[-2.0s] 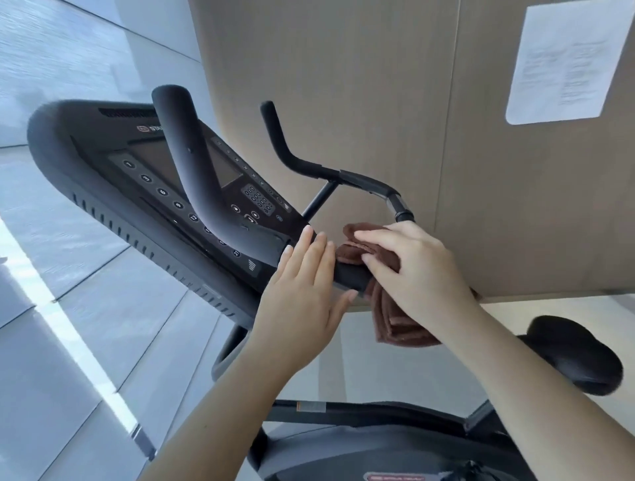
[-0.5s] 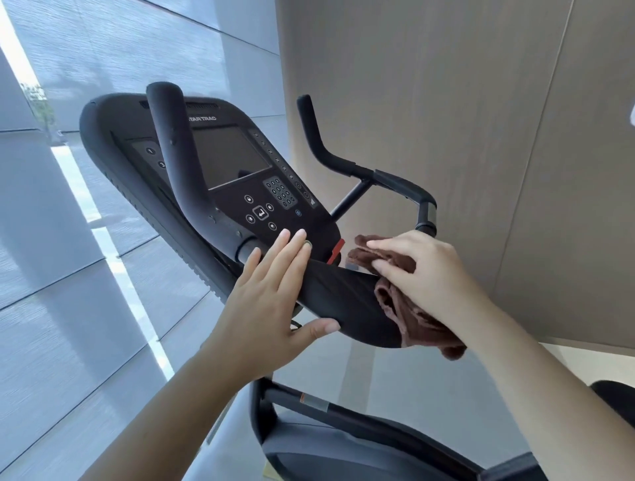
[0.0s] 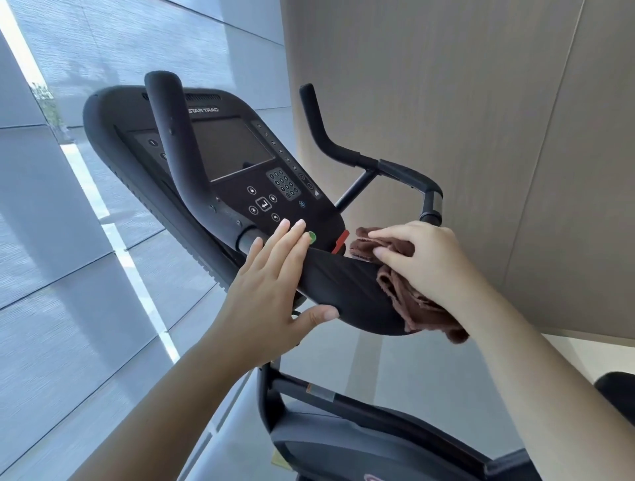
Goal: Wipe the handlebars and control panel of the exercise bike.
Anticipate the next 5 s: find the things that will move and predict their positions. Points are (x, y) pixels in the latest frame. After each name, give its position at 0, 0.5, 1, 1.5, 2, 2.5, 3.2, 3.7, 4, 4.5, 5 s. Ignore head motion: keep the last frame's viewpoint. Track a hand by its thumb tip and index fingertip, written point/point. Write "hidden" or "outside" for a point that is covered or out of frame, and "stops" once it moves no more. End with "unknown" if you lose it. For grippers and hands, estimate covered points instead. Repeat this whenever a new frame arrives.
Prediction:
brown cleaning cloth: (405, 288) (384, 301) (273, 243) (243, 238) (246, 240) (218, 216) (178, 158) (185, 188) (180, 139) (171, 142) (165, 128)
left hand: (348, 303)/(312, 233) (321, 302)/(304, 227) (187, 231)/(196, 186) (196, 220)/(198, 176) (191, 205)/(189, 159) (183, 205)/(175, 152) (136, 132)/(144, 99) (114, 112)/(146, 104) (83, 107)/(143, 104) (152, 185)/(158, 169) (148, 185)/(165, 173)
right hand: (375, 246)/(367, 231) (366, 257)/(363, 235) (260, 188)/(264, 170) (214, 235)/(228, 184) (223, 221)/(221, 184) (191, 195)/(209, 149) (159, 144)/(167, 83) (173, 184)/(167, 128) (152, 107)/(176, 56) (151, 115)/(174, 69) (146, 105)/(161, 56)

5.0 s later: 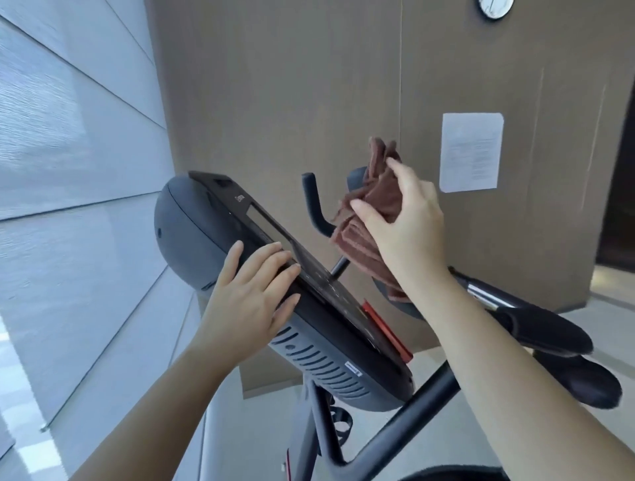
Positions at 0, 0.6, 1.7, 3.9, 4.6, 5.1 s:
brown cleaning cloth: (371, 220) (404, 280) (448, 309) (558, 329) (575, 316) (546, 322)
left hand: (294, 290)/(289, 272) (298, 280)/(294, 265) (401, 238)/(381, 220) (493, 312)/(467, 286) (501, 304)/(470, 289) (506, 302)/(470, 295)
right hand: (350, 198)/(382, 154) (374, 265)/(391, 214) (423, 312)/(402, 259) (529, 317)/(503, 290) (547, 312)/(531, 289) (522, 319)/(494, 294)

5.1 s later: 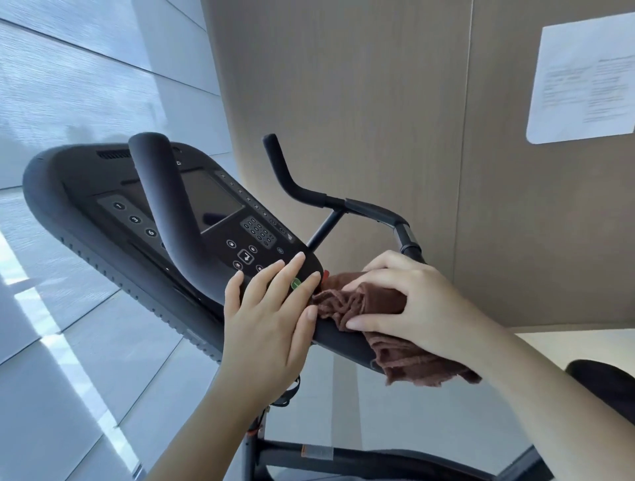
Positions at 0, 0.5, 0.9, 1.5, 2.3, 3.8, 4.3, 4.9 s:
brown cleaning cloth: (389, 327) (409, 326) (455, 328) (448, 333) (459, 309) (441, 299) (444, 302) (444, 279)
left hand: (308, 296)/(312, 280) (315, 314)/(309, 305) (358, 325)/(334, 308) (374, 325)/(350, 308) (442, 313)/(398, 301) (441, 318)/(399, 308) (448, 315)/(411, 315) (451, 312)/(414, 310)
right hand: (343, 319)/(341, 283) (374, 319)/(357, 288) (427, 332)/(408, 303) (424, 334)/(411, 303) (445, 311)/(421, 297) (425, 293)/(415, 285) (435, 289)/(426, 285) (435, 269)/(423, 269)

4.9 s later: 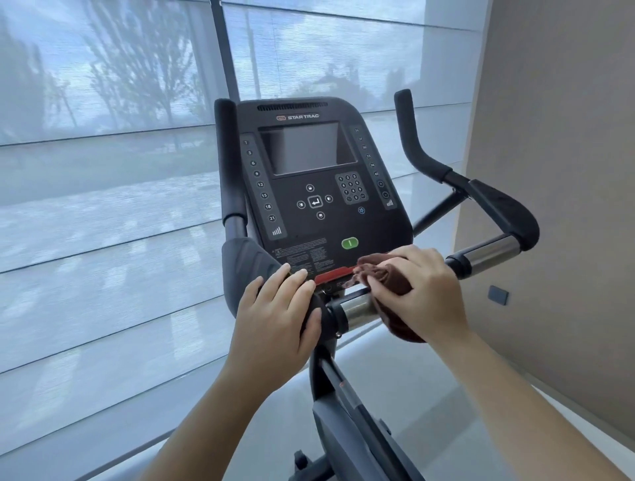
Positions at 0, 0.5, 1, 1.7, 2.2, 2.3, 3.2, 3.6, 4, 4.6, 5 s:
brown cleaning cloth: (392, 294) (438, 278) (443, 273) (427, 281) (471, 310) (491, 347) hidden hidden hidden outside outside
left hand: (313, 304)/(308, 287) (375, 298)/(369, 285) (401, 296)/(389, 282) (404, 293)/(392, 281) (400, 314)/(404, 297) (406, 337)/(411, 319) unknown
right hand: (370, 273)/(383, 272) (425, 254)/(434, 249) (426, 255)/(433, 255) (418, 261)/(425, 260) (460, 283)/(468, 280) (477, 316)/(490, 313) unknown

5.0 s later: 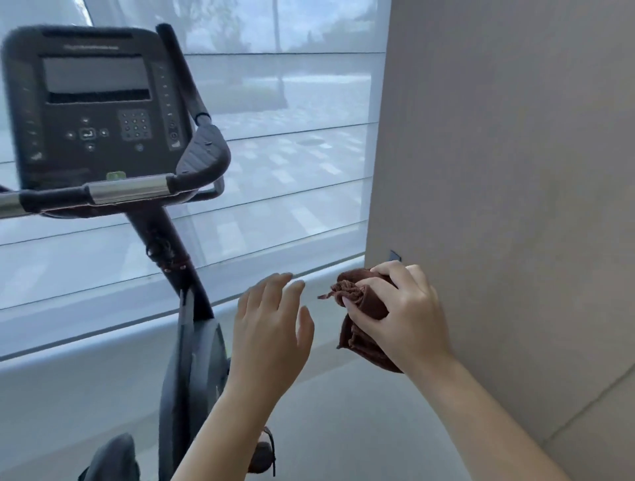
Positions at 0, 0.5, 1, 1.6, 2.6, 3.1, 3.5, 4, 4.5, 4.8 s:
brown cleaning cloth: (367, 317) (286, 256) (128, 163) (122, 192) (85, 196) (82, 197) (141, 191) (149, 188) (141, 190) (131, 190)
left hand: (297, 316)/(296, 290) (206, 261)/(201, 243) (65, 186)/(60, 178) (45, 190)/(47, 190) (25, 196)/(33, 192) (21, 195)/(32, 193) (26, 196)/(33, 193) (70, 196)/(70, 187) (78, 201)/(73, 189) (75, 197)/(72, 190)
right hand: (348, 291)/(363, 291) (270, 241)/(279, 236) (104, 144)/(126, 147) (111, 201)/(107, 167) (70, 206)/(77, 183) (77, 217)/(86, 191) (136, 212)/(140, 182) (152, 209)/(150, 181) (145, 207)/(147, 181) (137, 207)/(137, 182)

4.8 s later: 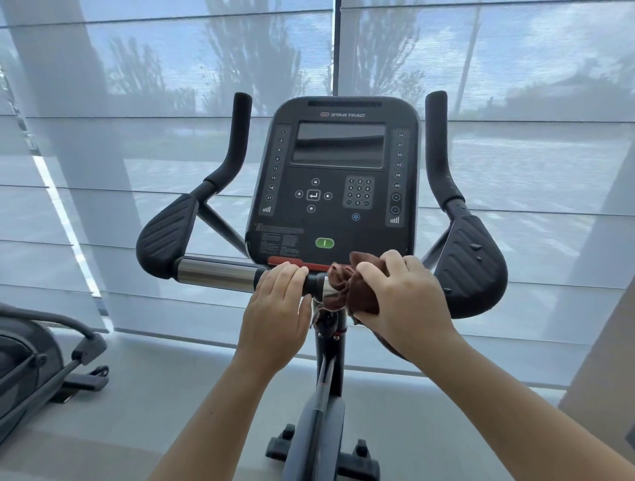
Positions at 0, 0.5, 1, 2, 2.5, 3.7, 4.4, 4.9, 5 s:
brown cleaning cloth: (361, 292) (360, 291) (454, 292) (460, 289) (481, 270) (476, 274) (495, 255) (482, 247) (462, 239)
left hand: (305, 291)/(300, 274) (305, 290)/(301, 274) (364, 295)/(361, 269) (386, 306)/(380, 282) (432, 297)/(422, 279) (437, 295)/(429, 274) (465, 297)/(439, 273) (449, 299)/(412, 275) (441, 298)/(399, 276)
right hand: (362, 317)/(372, 283) (350, 298)/(356, 265) (434, 305)/(440, 260) (441, 287)/(447, 269) (457, 268)/(458, 249) (462, 268)/(465, 251) (475, 245)/(472, 237) (462, 228)/(460, 223) (442, 218)/(439, 212)

